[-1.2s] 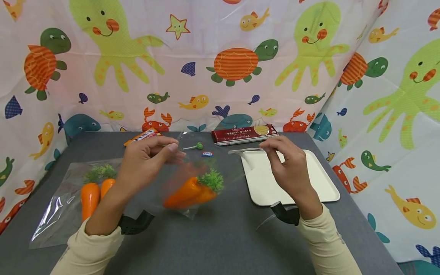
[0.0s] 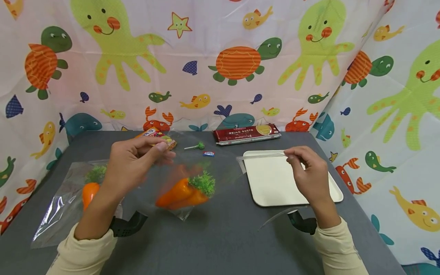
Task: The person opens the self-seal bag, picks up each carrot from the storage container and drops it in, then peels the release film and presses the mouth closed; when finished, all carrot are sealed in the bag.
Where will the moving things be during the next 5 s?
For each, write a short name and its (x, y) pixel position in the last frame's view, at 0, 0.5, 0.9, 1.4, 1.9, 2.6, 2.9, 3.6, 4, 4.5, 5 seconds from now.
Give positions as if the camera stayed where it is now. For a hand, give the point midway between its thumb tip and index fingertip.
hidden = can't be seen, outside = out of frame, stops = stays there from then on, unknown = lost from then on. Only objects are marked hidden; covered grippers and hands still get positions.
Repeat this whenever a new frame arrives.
clear self-seal bag with two carrots: (186, 180) (183, 181) (183, 181) (185, 180) (170, 182) (181, 181) (176, 183) (179, 183) (181, 183) stops
thin clear release film strip: (263, 156) (268, 160) (271, 162) (274, 163) (294, 183) (276, 211) (274, 214) (298, 215) (294, 215) (306, 214) (306, 214)
right hand: (287, 154) (296, 157) (305, 161) (311, 164) (317, 173) (292, 200) (292, 217) (312, 211) (315, 207) (317, 174) (266, 173)

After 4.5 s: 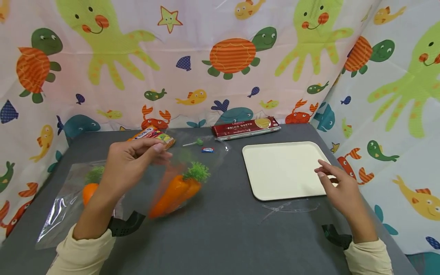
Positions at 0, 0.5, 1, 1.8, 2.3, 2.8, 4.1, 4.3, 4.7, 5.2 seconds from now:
clear self-seal bag with two carrots: (175, 181) (177, 182) (178, 182) (175, 183) (187, 184) (196, 181) (201, 181) stops
left hand: (168, 149) (170, 149) (171, 150) (163, 152) (157, 150) (160, 153) (163, 159) (163, 158) stops
right hand: (317, 167) (264, 168) (234, 163) (222, 165) (232, 159) (242, 153) (248, 152) (248, 155) (251, 157) (250, 158)

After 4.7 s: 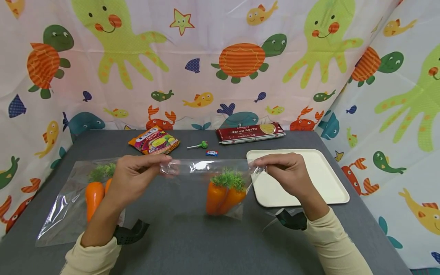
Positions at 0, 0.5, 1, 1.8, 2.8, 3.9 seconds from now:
clear self-seal bag with two carrots: (210, 187) (208, 187) (208, 185) (208, 184) (198, 195) (187, 196)
left hand: (170, 162) (168, 160) (175, 161) (174, 154) (181, 163) (173, 160)
right hand: (260, 163) (259, 163) (255, 160) (247, 161) (233, 160) (211, 157)

